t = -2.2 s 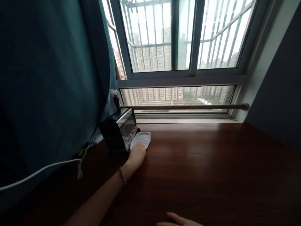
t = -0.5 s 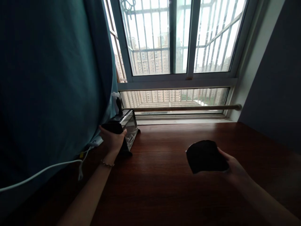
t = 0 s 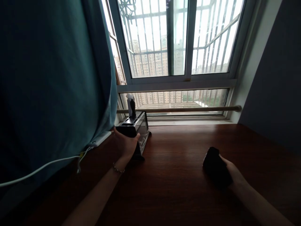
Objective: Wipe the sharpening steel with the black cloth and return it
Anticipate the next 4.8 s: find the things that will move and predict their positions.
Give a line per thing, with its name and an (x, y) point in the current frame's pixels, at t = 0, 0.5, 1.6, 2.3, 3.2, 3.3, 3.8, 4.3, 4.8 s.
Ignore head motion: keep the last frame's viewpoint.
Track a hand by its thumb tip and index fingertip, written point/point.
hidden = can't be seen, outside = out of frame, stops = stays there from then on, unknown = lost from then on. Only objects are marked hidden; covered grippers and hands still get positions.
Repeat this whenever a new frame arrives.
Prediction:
black and white cloth: (216, 167) (217, 168) hidden (214, 172) (211, 173) (211, 173) (213, 157) (220, 156) (205, 165)
black knife block: (135, 134) (164, 130) (175, 130) stops
sharpening steel with black handle: (133, 109) (164, 106) (172, 103) (171, 102) (165, 76) (159, 69) (198, 131) (211, 163) (198, 173)
left hand: (139, 133)/(115, 128) (170, 132)/(148, 124) (172, 109)/(167, 108) (174, 99)/(170, 104) (163, 55)/(163, 65) (148, 51)/(153, 61) (190, 127)/(187, 126) (203, 179)/(202, 168) (197, 186)/(198, 192)

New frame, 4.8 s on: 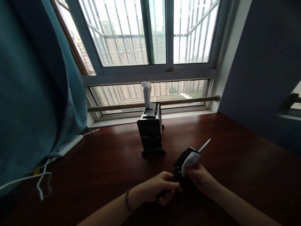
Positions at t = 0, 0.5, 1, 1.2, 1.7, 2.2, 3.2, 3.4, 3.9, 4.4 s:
black and white cloth: (188, 161) (204, 145) (214, 140) (216, 140) (212, 141) (201, 146) (189, 156) (188, 157) (187, 159) (184, 160)
sharpening steel with black handle: (181, 171) (180, 164) (183, 164) (185, 166) (181, 166) (176, 162) (193, 160) (191, 160) (191, 161) (188, 165)
left hand: (180, 186)/(182, 191) (176, 178)/(169, 179) (176, 178)/(170, 180) (180, 182)/(174, 184) (173, 178)/(170, 183) (175, 180)/(169, 178) (159, 157)/(157, 154) (162, 158)/(162, 151) (175, 172)/(176, 174) (179, 186)/(179, 189)
right hand: (185, 169)/(184, 162) (200, 147)/(203, 144) (212, 138)/(216, 138) (212, 138)/(215, 137) (213, 139)/(216, 138) (201, 148)/(200, 146) (194, 154)/(193, 152) (193, 155)/(192, 153) (188, 162)/(187, 160) (185, 171)/(186, 166)

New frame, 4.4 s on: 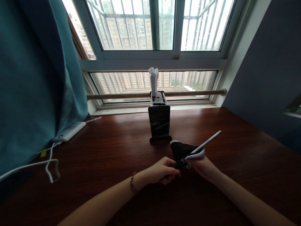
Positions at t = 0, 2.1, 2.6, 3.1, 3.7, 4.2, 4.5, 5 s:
black and white cloth: (187, 151) (217, 137) hidden hidden (197, 146) (189, 154) (188, 155) (189, 157)
left hand: (180, 174)/(180, 177) (179, 168)/(174, 173) (176, 162)/(172, 168) (177, 162)/(171, 168) (177, 162)/(172, 168) (181, 164)/(177, 174) (182, 166)/(178, 174) (182, 169)/(178, 178)
right hand: (187, 161)/(187, 157) (216, 132)/(218, 132) unknown

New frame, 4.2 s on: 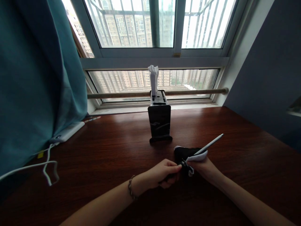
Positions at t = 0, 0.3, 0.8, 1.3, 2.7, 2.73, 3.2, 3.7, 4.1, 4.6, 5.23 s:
black and white cloth: (190, 156) (190, 157) (190, 158) (189, 158) (188, 158) (188, 158) (190, 153) (215, 141) (232, 133) (182, 157) (189, 150)
sharpening steel with black handle: (192, 158) (191, 158) (192, 160) (191, 160) (192, 162) (192, 161) (190, 159) (191, 153) (190, 152) (186, 142) (178, 142)
left hand: (182, 167)/(178, 177) (183, 168)/(179, 177) (184, 172)/(179, 181) (181, 168)/(177, 180) (177, 166)/(176, 181) (177, 166)/(176, 181) (180, 164)/(177, 179) (183, 165)/(177, 171) (180, 164)/(175, 171) (178, 158)/(174, 168) (171, 154)/(172, 164)
right hand: (187, 164)/(188, 160) (186, 163)/(186, 159) (187, 166)/(188, 163) (187, 166)/(188, 162) (185, 167)/(185, 160) (185, 166)/(185, 159) (193, 161)/(191, 158) unknown

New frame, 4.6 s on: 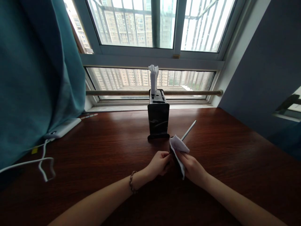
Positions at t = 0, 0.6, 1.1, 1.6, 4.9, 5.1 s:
black and white cloth: (178, 153) (185, 146) (182, 155) (189, 151) (217, 137) (214, 137)
sharpening steel with black handle: (182, 139) (175, 139) (183, 144) (177, 140) (185, 146) (186, 148)
left hand: (175, 152)/(171, 162) (169, 149)/(169, 158) (176, 154)/(173, 164) (172, 150)/(171, 159) (176, 156)/(171, 164) (177, 158)/(172, 165)
right hand: (182, 164)/(172, 152) (186, 151)/(185, 147) (186, 159)/(179, 154) (194, 149)/(192, 144) (229, 126)/(216, 127) (226, 125)/(213, 124)

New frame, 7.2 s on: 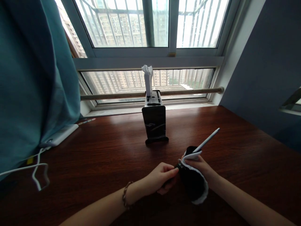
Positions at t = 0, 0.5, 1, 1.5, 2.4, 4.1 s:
black and white cloth: (193, 174) (195, 164) (190, 162) (185, 161) (213, 137) (200, 145)
sharpening steel with black handle: (189, 157) (185, 155) (181, 150) (186, 158) (184, 155) (181, 154)
left hand: (179, 169)/(174, 181) (178, 166)/(173, 173) (169, 159)/(171, 170) (179, 169)/(174, 180) (174, 168)/(169, 172) (169, 163)/(164, 169)
right hand: (184, 162)/(183, 160) (188, 150)/(187, 151) unknown

